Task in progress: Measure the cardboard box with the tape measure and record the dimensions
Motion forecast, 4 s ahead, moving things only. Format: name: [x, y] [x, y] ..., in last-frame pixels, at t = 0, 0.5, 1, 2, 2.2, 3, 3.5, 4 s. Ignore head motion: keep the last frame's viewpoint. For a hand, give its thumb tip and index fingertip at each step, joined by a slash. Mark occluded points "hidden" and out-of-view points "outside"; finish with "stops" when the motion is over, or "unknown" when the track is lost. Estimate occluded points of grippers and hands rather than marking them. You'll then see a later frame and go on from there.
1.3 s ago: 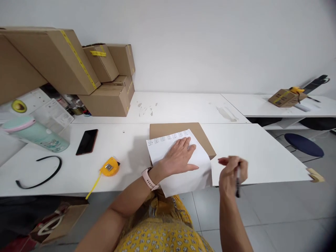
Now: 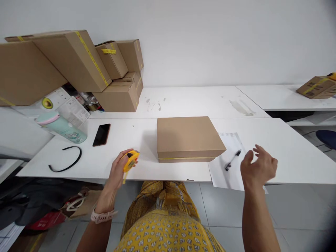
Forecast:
yellow tape measure: [131, 160] [166, 174] [166, 170] [134, 131] [137, 130] [142, 133] [142, 134] [170, 196]
left hand: [131, 154]/[133, 150] [169, 169]/[174, 160] [168, 160]/[176, 157] [140, 122]/[145, 127] [144, 122]/[148, 127] [149, 124]/[154, 130] [149, 126]/[153, 130] [180, 194]/[185, 176]
right hand: [250, 154]/[250, 147] [173, 166]/[181, 177] [175, 160]/[179, 175] [215, 124]/[218, 134] [212, 125]/[210, 135] [208, 126]/[205, 135] [206, 125]/[209, 135] [200, 108]/[205, 116]

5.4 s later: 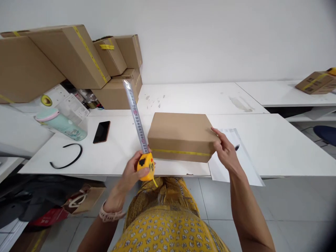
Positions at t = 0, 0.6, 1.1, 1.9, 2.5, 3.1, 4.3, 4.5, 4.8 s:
flat cardboard box with yellow tape: [182, 137] [180, 133] [180, 131] [180, 131] [181, 123] [178, 130] [165, 139] stops
yellow tape measure: [146, 167] [172, 183] [172, 190] [179, 191] [162, 178] [133, 154] [121, 175] [117, 156] [125, 155]
left hand: [149, 166]/[149, 151] [179, 188]/[181, 168] [180, 197]/[183, 180] [187, 204]/[188, 184] [167, 181]/[169, 164] [136, 151]/[135, 140] [129, 179]/[112, 149] [126, 158]/[113, 140] [130, 156]/[126, 144]
right hand: [216, 138]/[213, 130] [203, 116]/[196, 115] [199, 117]/[190, 107] [201, 118]/[187, 109] [196, 103]/[193, 100] [197, 152]/[197, 142] [229, 155]/[231, 156] [223, 153]/[227, 152] [225, 152]/[231, 152]

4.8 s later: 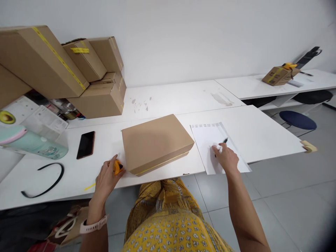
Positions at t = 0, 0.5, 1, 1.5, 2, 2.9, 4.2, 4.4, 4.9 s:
flat cardboard box with yellow tape: [156, 143] [156, 143] [160, 142] [170, 144] [195, 144] stops
white sheet of paper: [217, 148] [217, 148] [217, 144] [212, 151] [203, 161] [190, 153] [202, 163] stops
black and clear pen: [223, 143] [220, 145] [244, 137] [247, 138] [252, 139] hidden [173, 119] [172, 116] [166, 119]
left hand: [121, 167]/[116, 155] [121, 155]/[113, 143] [137, 151]/[131, 137] [147, 152]/[141, 138] [149, 148]/[143, 134] [188, 175]/[184, 148] [178, 183]/[175, 145] stops
right hand: [215, 147]/[220, 145] [218, 147]/[217, 146] [235, 142]/[236, 142] unknown

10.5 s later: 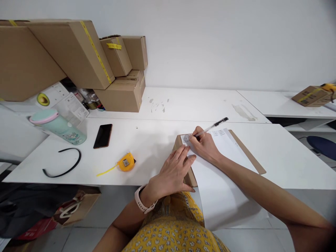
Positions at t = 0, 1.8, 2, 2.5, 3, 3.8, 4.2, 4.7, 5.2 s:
flat cardboard box with yellow tape: [216, 157] [216, 157] [213, 156] [198, 153] [190, 156] stops
yellow tape measure: [126, 162] hidden [132, 161] [168, 165] [200, 202] [147, 143] [143, 143] [142, 147] [208, 227]
black and clear pen: [211, 127] [312, 187] [260, 172] stops
right hand: [191, 138]/[195, 139] [267, 172]/[267, 170] [259, 169]/[256, 162] [239, 163]/[235, 158] [197, 185]/[202, 196] [217, 143]/[219, 153] [214, 143]/[210, 151] [218, 142]/[223, 152] [190, 122]/[190, 129]

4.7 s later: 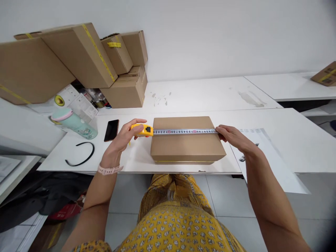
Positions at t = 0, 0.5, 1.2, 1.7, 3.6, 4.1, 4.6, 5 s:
flat cardboard box with yellow tape: [186, 140] [186, 140] [186, 140] [186, 140] [184, 131] [184, 131] [186, 138] [184, 134]
yellow tape measure: [142, 130] [196, 187] [200, 189] [189, 186] [184, 187] [186, 182] [175, 182] [180, 193]
left hand: [144, 126]/[147, 123] [207, 198]/[202, 172] [215, 195]/[204, 178] [200, 198]/[195, 172] [191, 207]/[192, 178] [192, 199]/[190, 174] [181, 202]/[179, 171] [184, 213]/[185, 180]
right hand: [217, 126]/[222, 136] [189, 110]/[189, 116] [183, 117]/[186, 121] [196, 106]/[192, 111] [202, 115]/[186, 109] [201, 115]/[187, 110] [188, 137]/[188, 127] [236, 143]/[235, 129]

